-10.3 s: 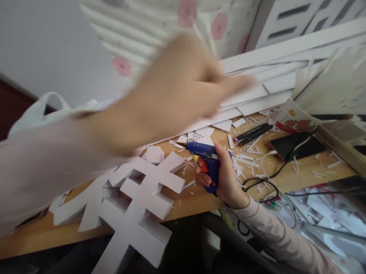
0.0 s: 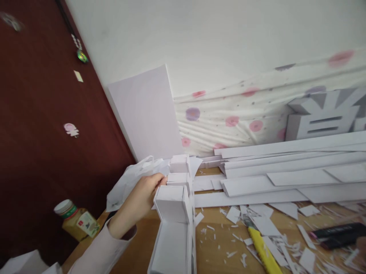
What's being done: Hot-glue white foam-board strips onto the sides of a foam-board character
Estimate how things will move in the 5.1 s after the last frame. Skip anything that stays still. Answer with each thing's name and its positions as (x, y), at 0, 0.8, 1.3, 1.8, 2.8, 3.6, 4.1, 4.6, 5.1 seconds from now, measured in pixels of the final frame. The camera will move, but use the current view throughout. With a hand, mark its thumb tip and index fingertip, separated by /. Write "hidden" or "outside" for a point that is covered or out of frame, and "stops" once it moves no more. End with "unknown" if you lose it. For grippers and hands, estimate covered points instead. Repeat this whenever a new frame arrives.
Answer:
blue hot glue gun: hidden (312, 264) (228, 197) (221, 211) hidden (219, 221) (217, 222) (212, 220) (204, 218)
white foam-board character: (175, 209) (164, 228) (155, 244) (156, 228) (160, 215) (160, 214) (160, 213) (157, 214) (155, 211)

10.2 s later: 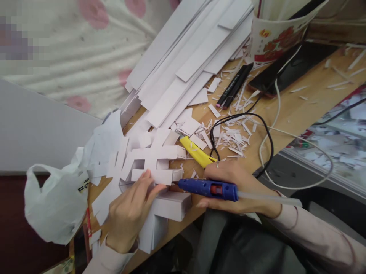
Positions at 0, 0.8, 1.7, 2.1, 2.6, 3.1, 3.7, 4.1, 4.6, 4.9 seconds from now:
blue hot glue gun: (207, 189) (207, 187) (207, 185) (207, 188) (208, 190) (225, 193) (191, 204) (205, 202) (197, 166) (182, 157)
white foam-board character: (140, 175) (142, 176) (143, 174) (143, 175) (143, 175) (141, 181) (129, 194) (125, 208) (131, 198) (134, 210)
left hand: (162, 185)/(154, 177) (160, 185)/(154, 173) (158, 184)/(154, 175) (158, 185)/(155, 174) (158, 187)/(155, 179) (146, 191)/(129, 180) (157, 233)/(135, 200) (165, 231)/(146, 224) (166, 219)/(161, 210) (138, 174)/(140, 177)
right hand: (195, 204)/(211, 194) (194, 200)/(212, 190) (193, 195)/(216, 189) (192, 201)/(216, 194) (195, 202)/(214, 194) (204, 204)/(218, 194) (176, 218)/(191, 197) (188, 212)/(199, 190) (182, 177)/(194, 167) (151, 147)/(187, 144)

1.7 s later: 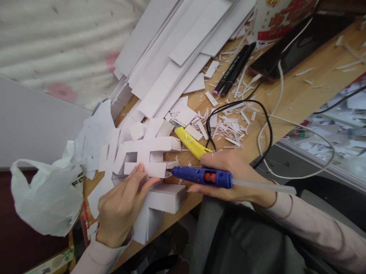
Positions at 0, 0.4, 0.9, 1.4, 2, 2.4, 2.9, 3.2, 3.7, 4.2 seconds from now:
blue hot glue gun: (202, 177) (202, 180) (203, 182) (220, 185) (184, 197) (197, 196) (191, 157) (173, 148) (160, 154) (169, 154)
white foam-board character: (135, 167) (135, 168) (135, 168) (134, 175) (122, 188) (118, 202) (123, 192) (126, 204) (133, 197) (120, 198)
left hand: (152, 177)/(147, 168) (152, 178)/(147, 167) (151, 180)/(148, 172) (139, 184)/(121, 174) (152, 224)/(128, 193) (159, 222)/(141, 216) (159, 212)/(155, 203) (129, 167)/(131, 170) (139, 166)/(132, 170) (126, 152)/(129, 155)
right hand: (186, 188)/(211, 181) (186, 194)/(211, 185) (188, 195)/(209, 186) (198, 196)/(213, 186) (169, 212)/(184, 190) (180, 206)/(193, 183) (174, 170)/(188, 158) (137, 137)/(181, 135) (130, 144)/(165, 140) (149, 160)/(173, 140)

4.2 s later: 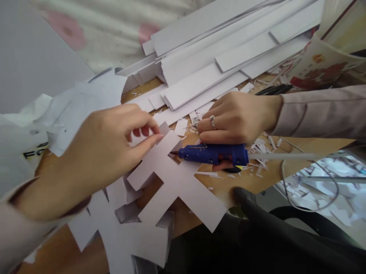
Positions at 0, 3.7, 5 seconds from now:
blue hot glue gun: (213, 155) (204, 151) (209, 141)
left hand: (162, 136)/(158, 140) (147, 134)/(150, 128) (158, 142)/(167, 139)
right hand: (189, 154)/(216, 141) (195, 160)/(192, 134) (200, 149)/(207, 127)

